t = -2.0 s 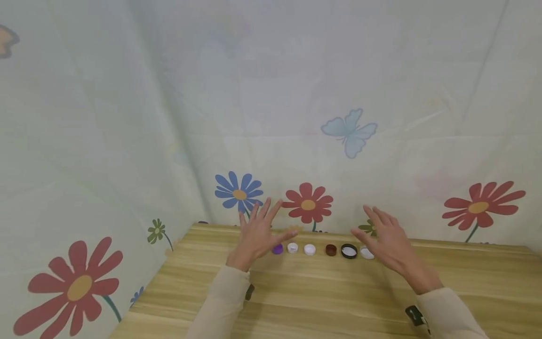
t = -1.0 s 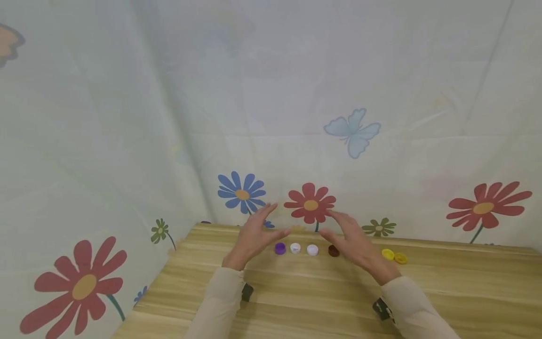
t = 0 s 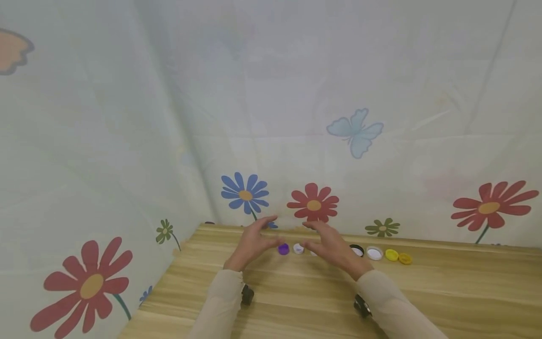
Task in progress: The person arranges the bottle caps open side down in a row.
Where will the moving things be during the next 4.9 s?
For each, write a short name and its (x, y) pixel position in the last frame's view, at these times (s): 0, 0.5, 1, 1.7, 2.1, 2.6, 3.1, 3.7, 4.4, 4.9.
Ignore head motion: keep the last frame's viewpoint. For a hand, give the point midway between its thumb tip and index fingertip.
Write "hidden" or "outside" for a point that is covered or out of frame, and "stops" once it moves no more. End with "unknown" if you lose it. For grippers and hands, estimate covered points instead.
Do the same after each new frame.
purple bottle cap: (284, 249) (284, 249) (284, 249) (284, 249) (283, 248) (283, 247) (282, 245) (281, 242) (283, 239) (284, 237)
left hand: (275, 227) (273, 231) (274, 237) (275, 242) (276, 243) (275, 242) (274, 242) (275, 242) (277, 238) (277, 234)
right hand: (297, 231) (288, 236) (283, 237) (281, 243) (279, 244) (278, 245) (278, 242) (279, 239) (280, 237) (281, 235)

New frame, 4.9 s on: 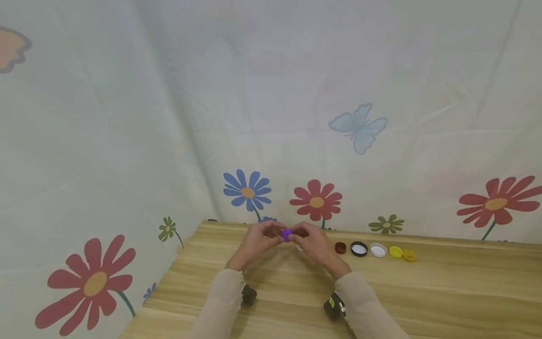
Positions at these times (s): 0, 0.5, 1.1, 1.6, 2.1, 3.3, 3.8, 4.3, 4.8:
purple bottle cap: (286, 234) (287, 235) (286, 235) (286, 240) (286, 248) (284, 257) stops
left hand: (280, 232) (282, 234) (281, 236) (281, 241) (280, 247) (278, 257) (278, 252) (281, 239) (289, 233)
right hand: (283, 233) (285, 230) (281, 234) (281, 239) (282, 248) (280, 257) (279, 256) (291, 238) (296, 235)

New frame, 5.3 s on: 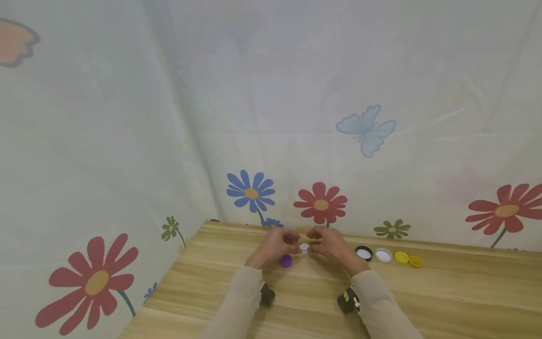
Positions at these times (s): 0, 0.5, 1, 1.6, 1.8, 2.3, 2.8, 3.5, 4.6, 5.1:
left hand: (295, 242) (297, 246) (297, 244) (297, 240) (299, 240) (302, 239) (299, 237) (299, 240) (299, 250) (298, 256)
right hand: (301, 241) (300, 246) (299, 244) (299, 238) (302, 239) (305, 239) (304, 237) (301, 242) (301, 251) (300, 256)

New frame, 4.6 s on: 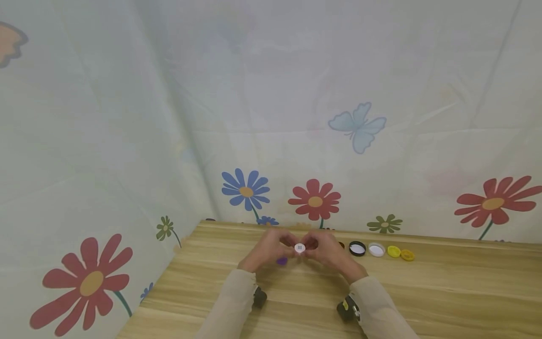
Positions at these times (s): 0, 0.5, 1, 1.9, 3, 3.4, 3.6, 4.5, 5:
small white bottle cap: (300, 248) (299, 253) (298, 256) (298, 258) stops
left hand: (294, 247) (293, 253) (292, 256) (291, 258) (301, 245) (308, 241) (310, 239) (309, 243) (308, 244)
right hand: (296, 248) (296, 253) (295, 256) (295, 257) (308, 241) (314, 238) (315, 238) (313, 243) (311, 245)

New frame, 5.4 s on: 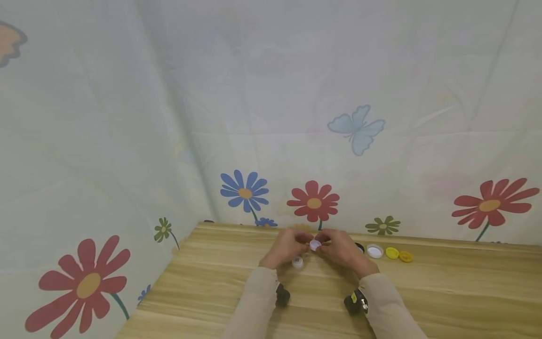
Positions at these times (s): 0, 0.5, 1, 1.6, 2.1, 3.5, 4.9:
small white bottle cap: (315, 245) (316, 242) (315, 240) (313, 240) (313, 242) (313, 251) (313, 260)
left hand: (305, 242) (309, 241) (307, 238) (307, 237) (306, 238) (307, 250) (305, 260)
right hand: (309, 243) (313, 239) (311, 238) (310, 238) (311, 237) (309, 251) (310, 260)

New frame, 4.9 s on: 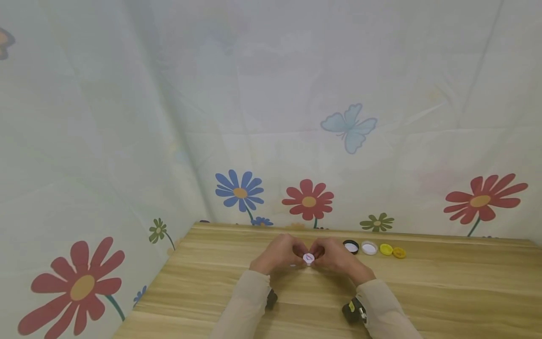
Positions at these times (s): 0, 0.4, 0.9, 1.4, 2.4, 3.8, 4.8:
left hand: (301, 258) (301, 259) (302, 259) (308, 247) (320, 242) stops
right hand: (305, 258) (305, 259) (305, 260) (314, 246) (328, 241) stops

